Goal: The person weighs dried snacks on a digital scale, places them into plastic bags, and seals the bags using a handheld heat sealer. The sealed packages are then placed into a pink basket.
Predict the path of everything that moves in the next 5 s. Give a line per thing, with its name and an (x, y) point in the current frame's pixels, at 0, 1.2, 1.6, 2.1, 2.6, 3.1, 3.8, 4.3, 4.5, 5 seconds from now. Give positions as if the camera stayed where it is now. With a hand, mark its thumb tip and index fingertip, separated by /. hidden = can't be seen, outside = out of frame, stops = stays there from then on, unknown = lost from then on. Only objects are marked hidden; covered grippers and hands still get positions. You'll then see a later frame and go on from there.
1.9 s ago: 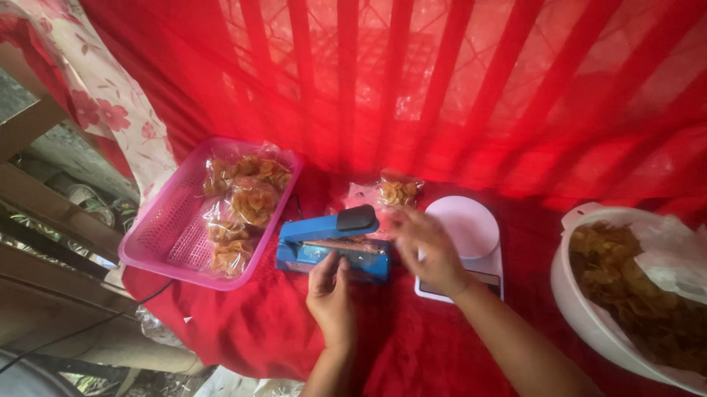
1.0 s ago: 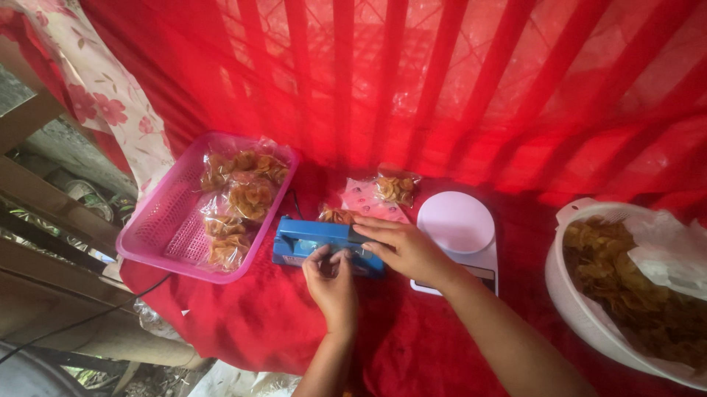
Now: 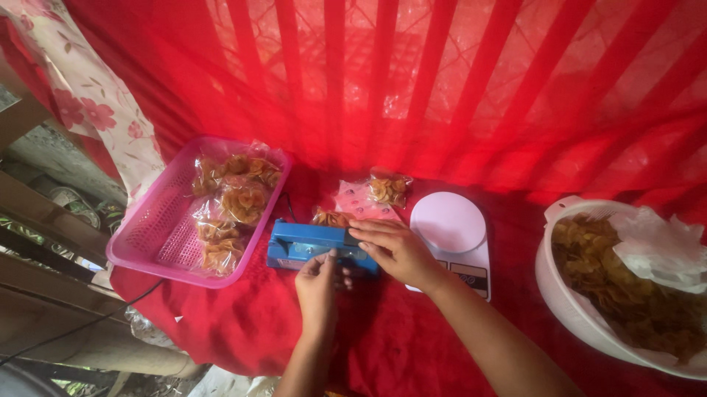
small clear bag of chips: (330, 219) (367, 233) (457, 211) (471, 206) (478, 208) (478, 209) (418, 178) stops
left hand: (331, 253)/(338, 258) (369, 224)/(378, 232) (435, 187)/(438, 187) (465, 214)/(466, 198) (466, 217)/(467, 204) (466, 221)/(466, 208) (470, 240)/(474, 219) (468, 251)/(479, 227) (470, 250)/(479, 229) (465, 243)/(466, 220)
right hand: (361, 247)/(351, 231) (401, 252)/(394, 208) (464, 217)/(455, 209) (495, 202)/(479, 197) (513, 198)/(500, 198) (517, 192)/(500, 192) (430, 157)/(430, 149) (405, 244)/(393, 232) (392, 234)/(387, 228) (456, 217)/(435, 216)

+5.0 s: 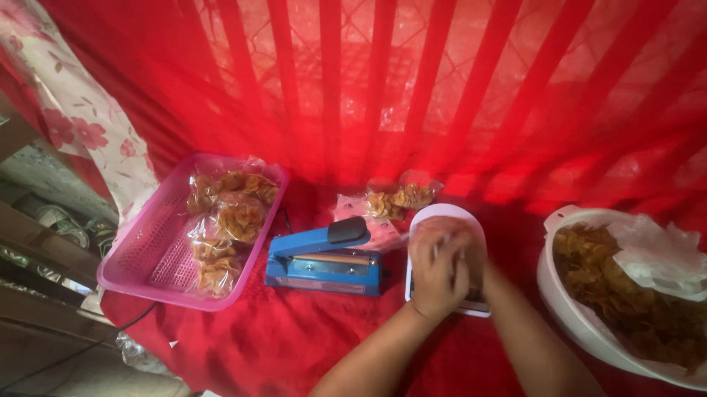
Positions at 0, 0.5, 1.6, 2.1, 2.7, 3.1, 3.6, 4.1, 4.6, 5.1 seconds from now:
blue heat sealer: (324, 262) (324, 262) (309, 261) (313, 259) stops
left hand: (462, 257)/(463, 235) (444, 242)/(451, 244) (308, 282)/(332, 261) (297, 276)/(337, 255) (297, 265)/(340, 247) (295, 266)/(338, 247) (295, 267)/(339, 248) (294, 267)/(339, 248) (293, 266)/(336, 248) (289, 272)/(329, 255)
right hand: (452, 231)/(431, 230) (439, 240)/(447, 206) (347, 301)/(360, 251) (378, 298)/(363, 258) (362, 288)/(359, 265) (359, 286)/(355, 267) (360, 286)/(354, 267) (359, 285)/(355, 268) (358, 286)/(353, 270) (375, 272)/(371, 244)

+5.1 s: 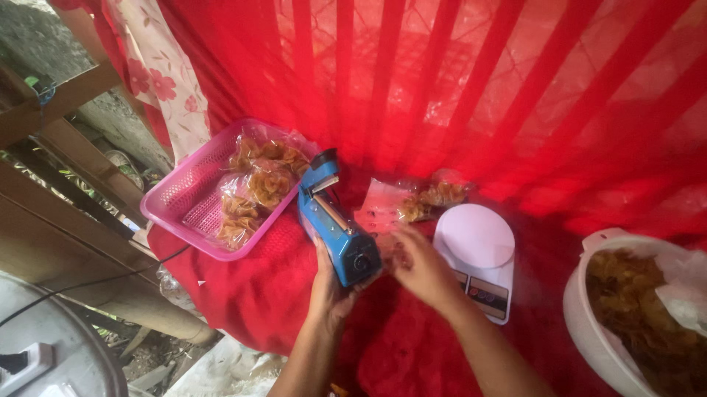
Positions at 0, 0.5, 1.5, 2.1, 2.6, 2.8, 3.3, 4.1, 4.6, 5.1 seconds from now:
clear plastic bag: hidden hidden hidden hidden (493, 243) (504, 259) (499, 249) (490, 249) (497, 243) (501, 232)
pink pack of plastic bags: (381, 206) (394, 204) (402, 210) stops
left hand: (314, 242)/(354, 234) (323, 255)/(356, 247) (357, 293)/(360, 273) (386, 285)/(392, 275) (489, 240)/(498, 216) (506, 270)/(522, 235) (486, 244)/(486, 246) (479, 234)/(484, 240) (480, 253)/(495, 241) (482, 241)/(493, 221)
right hand: (395, 258)/(395, 230) (405, 238)/(399, 233) (370, 279)/(376, 224) (509, 227)/(503, 213) (527, 309)/(518, 293) (524, 290)/(525, 283) (533, 240)/(551, 222) (502, 245)/(511, 238) (508, 243)/(511, 227) (617, 266)/(619, 272)

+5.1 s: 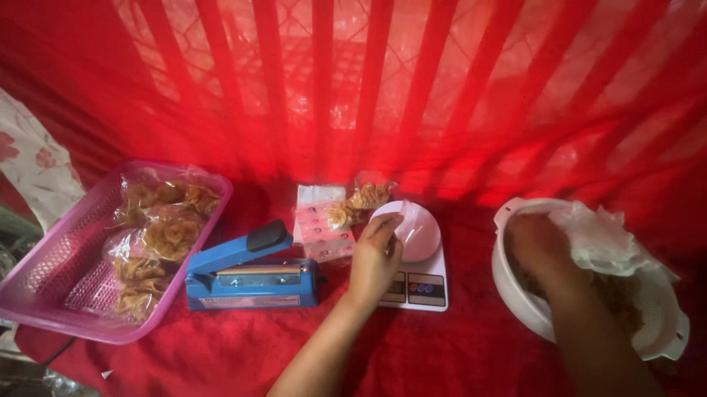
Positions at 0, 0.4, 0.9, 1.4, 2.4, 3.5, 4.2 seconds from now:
clear plastic bag: (411, 225) (420, 201) (450, 221) (443, 210) (447, 228) (439, 223) (452, 230)
left hand: (396, 237)/(401, 215) (401, 209)/(414, 194) (447, 232)/(457, 214) (427, 220)/(446, 204) (433, 236)/(455, 222) (422, 227)/(443, 203) (448, 243)/(457, 226)
right hand: (513, 230)/(516, 235) (519, 229)/(518, 228) (476, 218)/(466, 207) (508, 213)/(502, 205) (490, 205)/(483, 193) (555, 224)/(554, 219) (568, 208)/(559, 199)

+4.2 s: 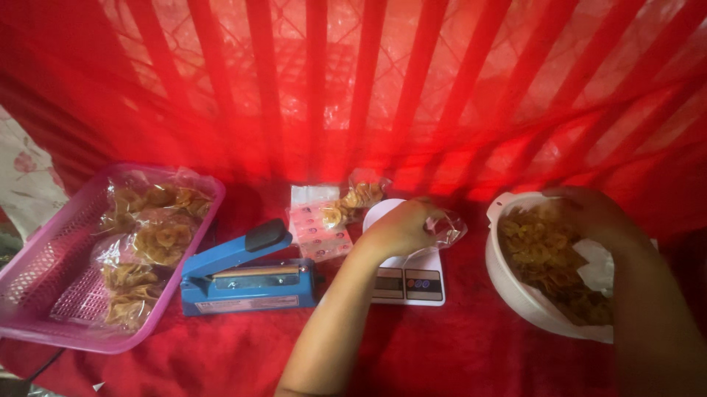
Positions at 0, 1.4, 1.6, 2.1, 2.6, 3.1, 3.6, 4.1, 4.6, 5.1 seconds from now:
left hand: (439, 244)/(447, 226) (435, 242)/(442, 223) (433, 241)/(439, 226) (439, 240)/(445, 228) (421, 230)/(436, 211) (435, 242)/(441, 225) (440, 238)/(442, 216) (437, 235)/(441, 221) (434, 235)/(443, 212) (446, 244)/(443, 223)
right hand: (552, 207)/(544, 198) (540, 214)/(546, 210) (556, 209)/(556, 209) (474, 211)/(465, 205) (547, 221)/(548, 223) (562, 223)/(556, 224) (486, 204)/(479, 190) (542, 233)/(543, 232) (539, 234)/(534, 231) (473, 216)/(458, 204)

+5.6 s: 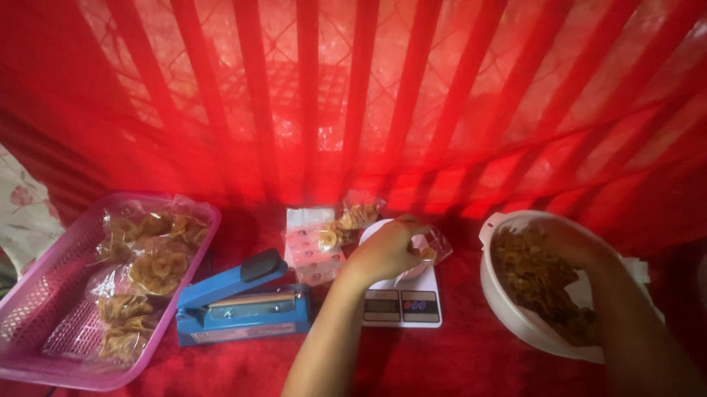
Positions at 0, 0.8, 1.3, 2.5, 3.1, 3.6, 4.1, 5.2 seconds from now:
clear plastic bag: (431, 246) (434, 250) (436, 250) (431, 246) (434, 246) (434, 246) (435, 249) (413, 232)
left hand: (427, 256)/(432, 234) (434, 261)/(434, 244) (436, 264)/(440, 239) (431, 254)/(434, 237) (431, 252)/(437, 231) (434, 261)/(437, 235) (437, 258)/(429, 247) (415, 233)/(418, 210)
right hand: (533, 228)/(530, 228) (533, 242)/(524, 236) (465, 235)/(453, 224) (515, 245)/(510, 238) (516, 256)/(508, 245) (524, 239)/(524, 238) (442, 239)/(432, 234) (527, 241)/(530, 241)

